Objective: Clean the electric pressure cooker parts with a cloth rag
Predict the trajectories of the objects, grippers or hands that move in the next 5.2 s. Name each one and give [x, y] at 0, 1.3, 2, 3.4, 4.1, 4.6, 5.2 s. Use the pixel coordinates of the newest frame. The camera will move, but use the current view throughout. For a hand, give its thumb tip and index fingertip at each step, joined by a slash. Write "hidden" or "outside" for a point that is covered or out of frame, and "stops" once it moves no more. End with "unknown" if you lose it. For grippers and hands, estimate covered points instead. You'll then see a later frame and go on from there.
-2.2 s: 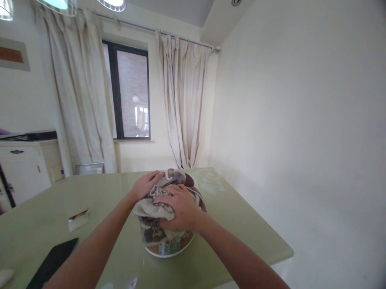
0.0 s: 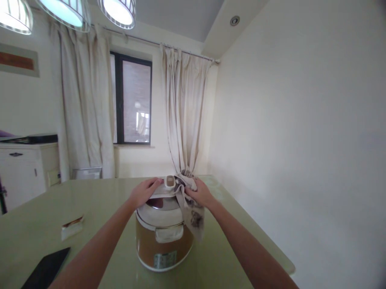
patterned beige cloth rag: [190, 205] hidden [186, 193] hidden [167, 219] [174, 220] [182, 220]
white pressure cooker lid: [164, 203] [165, 203] [165, 204] [166, 200] [175, 196] [167, 199] [164, 200]

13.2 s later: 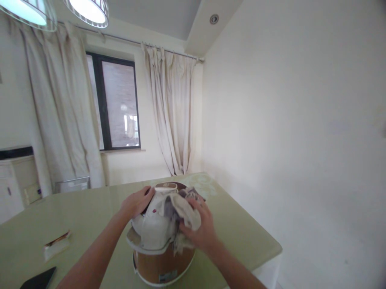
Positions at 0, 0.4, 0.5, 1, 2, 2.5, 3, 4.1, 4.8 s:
patterned beige cloth rag: [184, 214] [177, 226] [174, 232] [186, 192] [197, 217] [197, 199] [179, 202] [192, 200] [191, 199]
white pressure cooker lid: [158, 215] [157, 215] [156, 210] [159, 212] [166, 206] [166, 205] hidden [167, 205] [165, 202]
gold pressure cooker body: [163, 262] [163, 262] [163, 262] [163, 262] [166, 252] [169, 247] stops

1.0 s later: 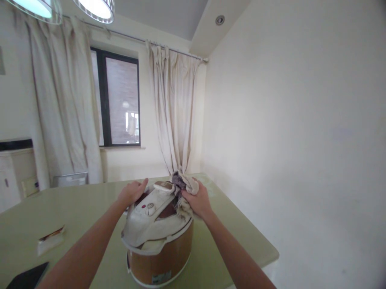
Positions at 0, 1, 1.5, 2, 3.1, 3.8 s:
patterned beige cloth rag: [184, 193] [194, 219] [195, 201] [176, 204] [190, 201] [189, 201]
white pressure cooker lid: [156, 213] [163, 207] [163, 206] hidden [164, 205] [162, 202]
gold pressure cooker body: [160, 259] [160, 255] [164, 249] stops
left hand: [147, 179]/[141, 191] [144, 190]/[144, 195] unknown
right hand: [182, 193]/[183, 185] [187, 227]/[195, 208] [190, 201]/[194, 189] [173, 205]/[177, 193] [180, 188]/[181, 183] [180, 188]/[183, 181]

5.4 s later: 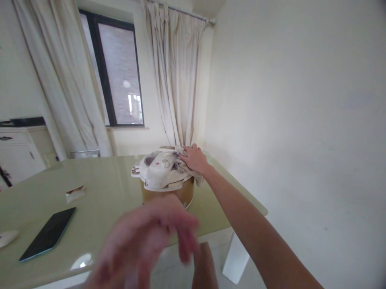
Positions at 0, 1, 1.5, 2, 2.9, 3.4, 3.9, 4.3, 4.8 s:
patterned beige cloth rag: [190, 168] [185, 177] [190, 165] [189, 173] [184, 171] [192, 168] [189, 170] [193, 167] [191, 174]
right hand: [179, 154]/[182, 148] [176, 168]/[178, 163] [179, 152]/[183, 151] [179, 165]/[180, 163] [171, 177]/[177, 157] [179, 154]/[186, 150] [176, 172]/[179, 159] [179, 154]/[184, 149] [176, 165]/[181, 158]

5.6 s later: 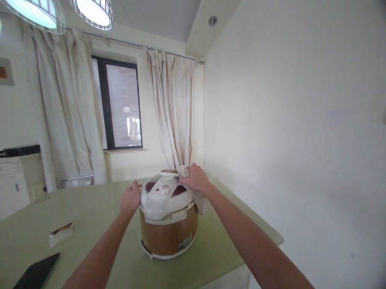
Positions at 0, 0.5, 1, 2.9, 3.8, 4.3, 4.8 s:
patterned beige cloth rag: [194, 189] [195, 190] [196, 191] [203, 190] [201, 219] [190, 197] [185, 232]
right hand: [178, 180]/[185, 174] [179, 180]/[186, 176] [182, 180]/[188, 176] [197, 172]/[198, 176] [202, 198]/[201, 200] [185, 197]/[191, 185] [183, 241]/[185, 220]

